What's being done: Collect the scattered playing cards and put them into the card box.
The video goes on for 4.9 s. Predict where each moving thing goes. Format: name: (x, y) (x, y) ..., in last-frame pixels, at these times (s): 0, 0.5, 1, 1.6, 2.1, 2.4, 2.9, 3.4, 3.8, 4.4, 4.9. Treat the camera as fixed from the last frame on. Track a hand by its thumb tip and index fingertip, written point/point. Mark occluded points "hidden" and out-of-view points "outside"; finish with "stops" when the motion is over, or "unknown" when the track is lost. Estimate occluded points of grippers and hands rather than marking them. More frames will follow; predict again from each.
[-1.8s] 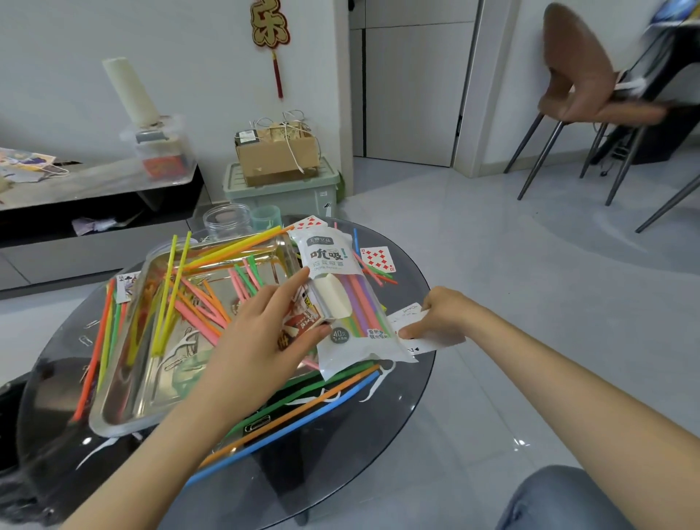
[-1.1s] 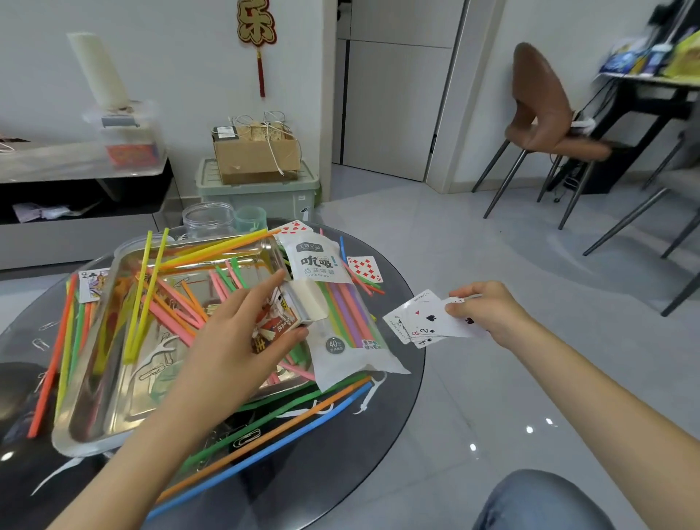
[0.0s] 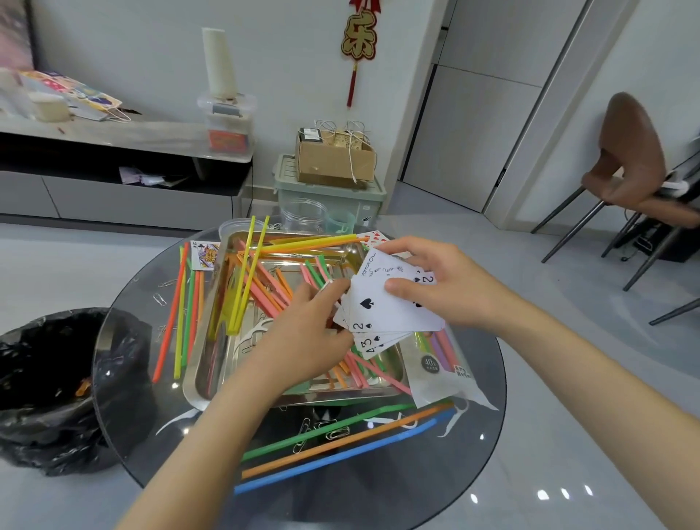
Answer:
printed playing card box: (332, 319) (349, 314) (347, 315) (353, 319) (354, 316) (353, 314) (351, 313) (340, 318) (349, 317) stops
bunch of cards with two of spades on top: (392, 302) (413, 280) (422, 283) (408, 278) (413, 272) (408, 277) (409, 276) (392, 302) (422, 313) (407, 278) (403, 292)
left hand: (358, 323)/(356, 265) (384, 332)/(359, 261) (379, 334)/(355, 264) (390, 329)/(359, 258) (391, 330)/(361, 261) (389, 326)/(355, 257) (387, 325)/(352, 256) (379, 327)/(356, 252) (379, 329)/(383, 259) (396, 332)/(359, 245) (390, 331)/(344, 235)
right hand: (382, 275)/(372, 250) (426, 256)/(417, 251) (431, 264)/(419, 257) (424, 252)/(414, 242) (434, 252)/(421, 238) (435, 254)/(422, 238) (436, 254)/(424, 241) (403, 284)/(389, 268) (414, 285)/(397, 277) (403, 251)/(395, 245) (397, 265)/(383, 260)

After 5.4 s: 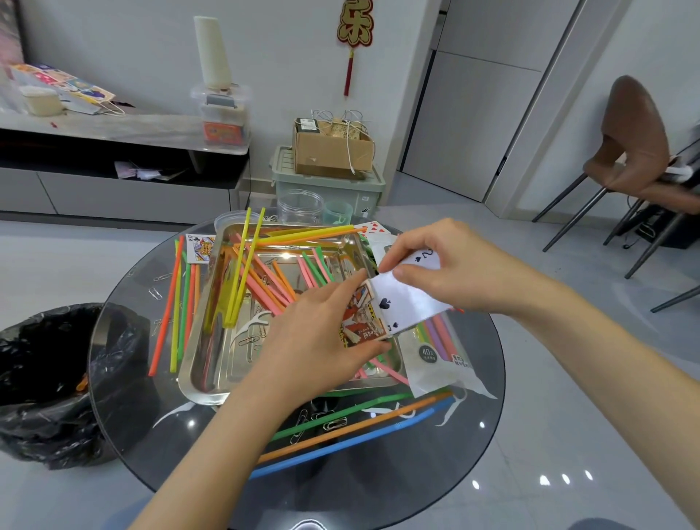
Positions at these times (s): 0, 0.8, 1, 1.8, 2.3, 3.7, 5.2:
printed playing card box: (358, 317) (359, 287) (379, 274) (382, 261) (402, 308) (306, 273) (116, 242)
ten of diamonds card: hidden (445, 278) (446, 281) (469, 276) (465, 270) (325, 243) hidden
left hand: (396, 336)/(369, 253) (392, 297)/(382, 264) (407, 286)/(402, 239) (408, 281)/(388, 229) (447, 335)/(406, 259) (348, 286)/(309, 217) (146, 240)/(95, 207)
right hand: (392, 264)/(377, 275) (436, 265)/(424, 253) (452, 283)/(447, 277) (465, 275)/(472, 274) (458, 248)/(482, 230) (337, 263)/(317, 250) (199, 274)/(197, 239)

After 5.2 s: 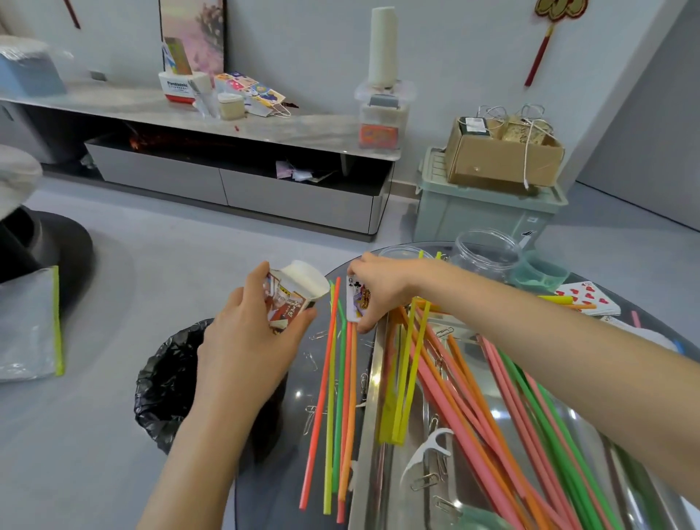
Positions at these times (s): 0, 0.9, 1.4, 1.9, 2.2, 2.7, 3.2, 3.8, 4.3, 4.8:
printed playing card box: (282, 303) (397, 345) (512, 412) (549, 437) (560, 445) (553, 438) (548, 427) (571, 334) (569, 276) (568, 273)
bunch of cards with queen of clubs on top: (359, 298) (451, 322) (620, 356) (660, 375) (650, 381) (626, 369) hidden hidden hidden hidden
left hand: (313, 306)/(267, 255) (445, 371)/(409, 300) (578, 467)/(533, 342) (631, 500)/(567, 350) (644, 506)/(580, 353) (639, 494)/(572, 349) (635, 484)/(551, 332) (624, 364)/(596, 323) (603, 306)/(579, 214) (604, 302)/(572, 218)
right hand: (354, 333)/(353, 281) (427, 314)/(443, 278) (656, 313)/(631, 273) (681, 340)/(681, 286) (663, 343)/(666, 281) (653, 337)/(665, 281) (607, 403)/(552, 350) outside/(671, 299) (570, 294)/(611, 296) (563, 300)/(588, 289)

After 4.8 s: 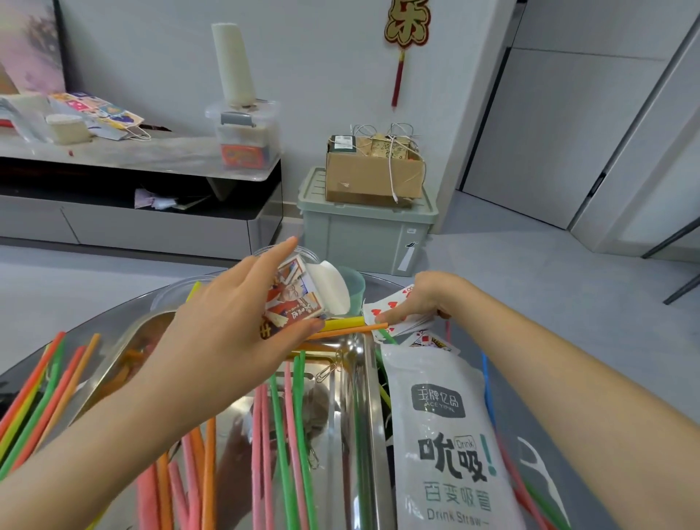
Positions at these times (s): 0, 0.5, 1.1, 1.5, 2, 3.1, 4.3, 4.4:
printed playing card box: (290, 297) (302, 325) (309, 511) outside outside outside outside outside
bunch of cards with eight of hearts on top: (396, 313) (433, 279) (475, 368) (482, 478) (426, 491) (343, 500) outside outside
left hand: (322, 330)/(304, 227) (342, 364)/(307, 262) outside/(342, 362) outside/(319, 432) outside/(283, 430) outside/(239, 446) outside/(252, 454) outside/(255, 456)
right hand: (376, 318)/(414, 301) (441, 274)/(443, 265) (480, 350)/(479, 317) (461, 453)/(542, 317) (401, 458)/(490, 424) (312, 460)/(389, 433) (359, 504)/(394, 473) (351, 506)/(378, 470)

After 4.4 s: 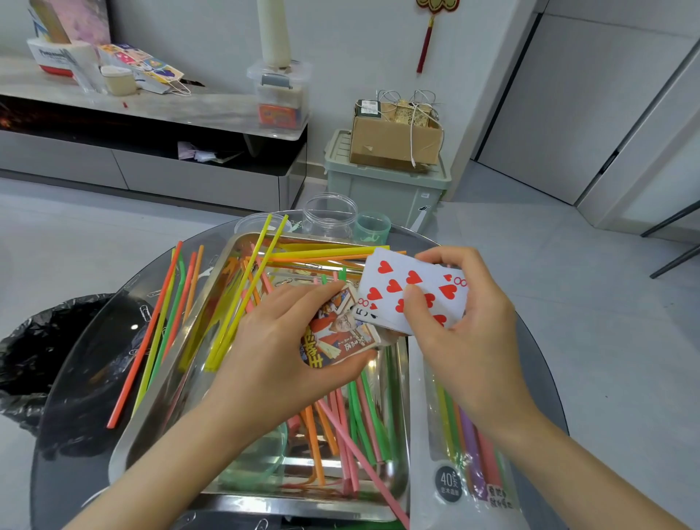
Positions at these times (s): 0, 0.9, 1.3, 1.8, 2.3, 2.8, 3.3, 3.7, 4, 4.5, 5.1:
printed playing card box: (337, 331) (340, 338) (340, 342) (341, 340) (333, 328) (387, 316) (424, 313) (458, 323) (451, 313) (390, 254) (357, 246)
bunch of cards with eight of hearts on top: (411, 292) (412, 320) (412, 322) (413, 320) (399, 308) (413, 304) hidden hidden hidden hidden hidden
left hand: (373, 354)/(346, 282) (380, 369)/(363, 288) (385, 386)/(378, 299) (383, 382)/(373, 299) (377, 369)/(364, 285) (430, 356)/(423, 280) (464, 328)/(466, 272) (504, 345)/(495, 286) (487, 361)/(486, 272) (410, 288)/(405, 193) (382, 276)/(360, 207)
right hand: (399, 285)/(414, 262) (396, 304)/(391, 287) (387, 294)/(377, 293) (388, 293)/(377, 294) (391, 234)/(359, 264) (413, 234)/(372, 237) (439, 276)/(380, 311) (466, 298)/(411, 290) (461, 282)/(403, 304) (454, 263)/(448, 255) (421, 257)/(429, 256)

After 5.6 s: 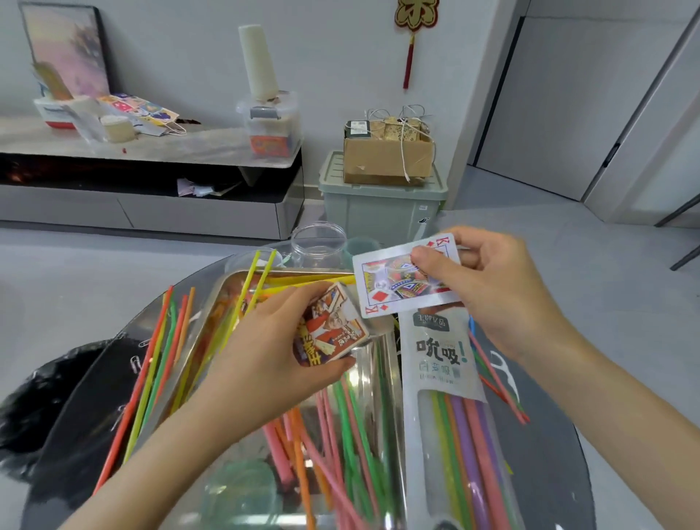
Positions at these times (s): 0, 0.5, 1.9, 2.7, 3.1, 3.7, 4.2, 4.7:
printed playing card box: (329, 326) (264, 415) (260, 422) (239, 359) (178, 362) (247, 427) (277, 444) (263, 481)
king of diamonds card: (408, 274) (339, 381) hidden hidden hidden hidden hidden hidden
white bag of drinking straws: (454, 421) (454, 421) (445, 452) (446, 411) (323, 436) (298, 513) stops
three of hearts card: hidden hidden hidden hidden (444, 485) (438, 487) (466, 508) (343, 445)
left hand: (357, 369)/(343, 286) (296, 477)/(288, 345) (291, 447)/(295, 371) (273, 369)/(269, 326) (216, 369)/(213, 324) (279, 436)/(283, 389) (313, 460)/(315, 411) outside/(291, 409)
right hand: (412, 249)/(412, 257) (346, 345)/(341, 357) (364, 387)/(364, 354) (408, 394)/(450, 336) (294, 414)/(345, 349) (423, 518)/(433, 432) (454, 458)/(456, 420) (390, 365)/(402, 379)

